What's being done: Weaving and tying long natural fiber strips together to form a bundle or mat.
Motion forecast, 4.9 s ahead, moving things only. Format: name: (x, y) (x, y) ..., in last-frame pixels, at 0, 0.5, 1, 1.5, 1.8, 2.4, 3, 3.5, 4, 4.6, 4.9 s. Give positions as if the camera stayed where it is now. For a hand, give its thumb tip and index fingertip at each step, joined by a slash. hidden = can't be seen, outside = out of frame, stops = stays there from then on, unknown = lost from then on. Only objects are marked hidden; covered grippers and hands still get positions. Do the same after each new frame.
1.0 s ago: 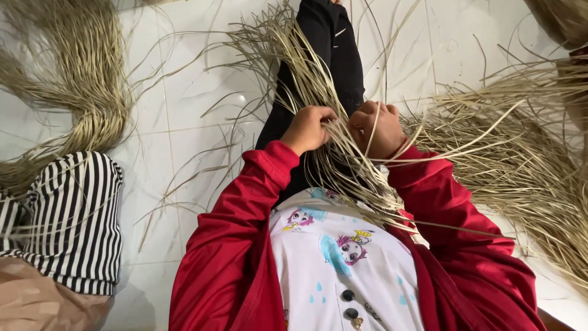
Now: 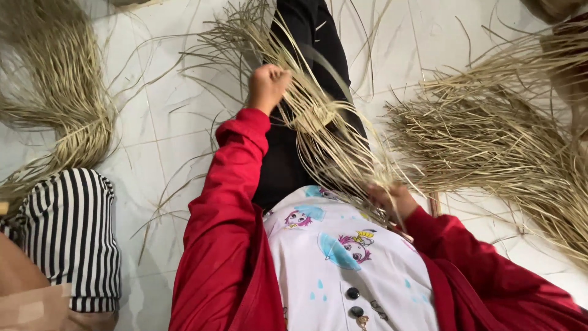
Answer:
single long fiber strip: hidden hidden hidden (416, 89) (307, 112) (307, 114) (291, 75) (299, 89) (286, 76) (272, 18) (284, 21)
left hand: (287, 79)/(284, 74) (241, 57)/(253, 72) (220, 81)/(223, 84) (288, 97)/(288, 94) (309, 108)/(307, 123) (300, 111)/(307, 128) (227, 125)/(220, 140) (300, 86)/(294, 83) (193, 74)/(206, 99) (258, 62)/(262, 59) (302, 86)/(308, 79)
right hand: (370, 187)/(371, 199) (449, 149)/(456, 150) (399, 102)/(403, 104) (359, 75)/(357, 73) (311, 115)/(315, 109) (311, 110)/(307, 108) (360, 48)/(356, 47) (306, 91)/(310, 93) (362, 65)/(361, 66) (325, 56)/(324, 48) (310, 70)/(306, 68)

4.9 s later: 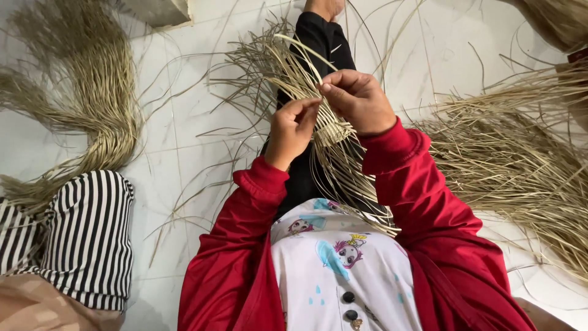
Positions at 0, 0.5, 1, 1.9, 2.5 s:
single long fiber strip: (301, 46) (265, 116) (277, 126) hidden hidden
left hand: (315, 104)/(321, 98) (211, 89)/(213, 83) (177, 100)/(178, 95) (335, 145)/(337, 144) (314, 133)/(314, 135)
right hand: (324, 90)/(320, 88) (352, 152)/(349, 160) (403, 162)/(401, 163) (325, 117)/(320, 121) (333, 126)/(337, 129)

